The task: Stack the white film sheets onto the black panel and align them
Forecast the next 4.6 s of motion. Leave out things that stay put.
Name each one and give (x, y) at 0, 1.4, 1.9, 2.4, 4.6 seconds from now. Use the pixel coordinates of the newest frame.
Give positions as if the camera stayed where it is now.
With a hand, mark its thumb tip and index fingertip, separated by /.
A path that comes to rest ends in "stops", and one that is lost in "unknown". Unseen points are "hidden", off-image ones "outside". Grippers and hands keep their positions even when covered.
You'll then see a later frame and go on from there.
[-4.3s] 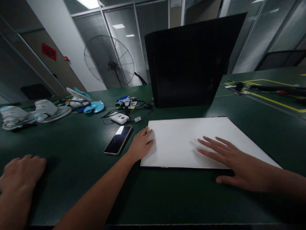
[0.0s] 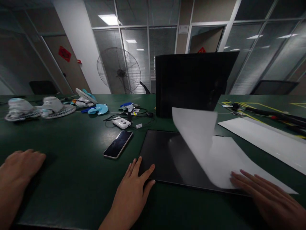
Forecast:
frosted translucent film sheet: (220, 153) (194, 158) (197, 158) hidden hidden
translucent white film sheet: (268, 139) (268, 139) (257, 150) (248, 160) (177, 158)
glossy translucent film sheet: hidden hidden hidden (282, 145) (234, 153)
left hand: (151, 180)/(154, 165) (151, 183)/(156, 176) (151, 183)/(154, 176) (152, 183)/(154, 175) (151, 183)/(156, 174)
right hand: (250, 199)/(232, 182) (260, 177)/(256, 164) unknown

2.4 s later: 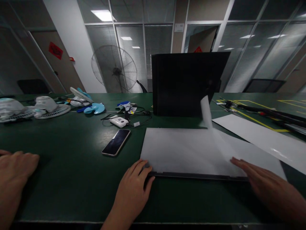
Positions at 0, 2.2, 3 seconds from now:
translucent white film sheet: (232, 148) (173, 153) hidden
glossy translucent film sheet: (265, 137) (225, 147) (193, 152)
left hand: (150, 176)/(152, 169) (150, 177)/(154, 168) (150, 175)/(144, 160)
right hand: (247, 182)/(230, 165) (253, 182)/(238, 164) (226, 179)/(212, 167)

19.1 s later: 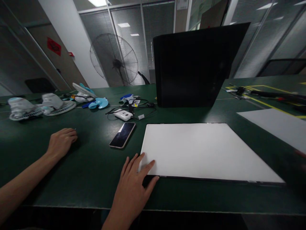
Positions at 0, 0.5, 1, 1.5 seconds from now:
frosted translucent film sheet: (280, 127) (243, 136) (217, 144) (197, 149)
left hand: (153, 175)/(154, 162) (153, 176)/(154, 162) (153, 175)/(152, 158) (154, 174)/(148, 153)

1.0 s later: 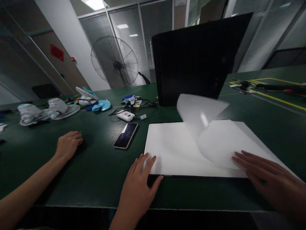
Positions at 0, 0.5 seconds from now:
frosted translucent film sheet: (222, 141) (201, 148)
left hand: (157, 174)/(155, 158) (158, 173)/(151, 153)

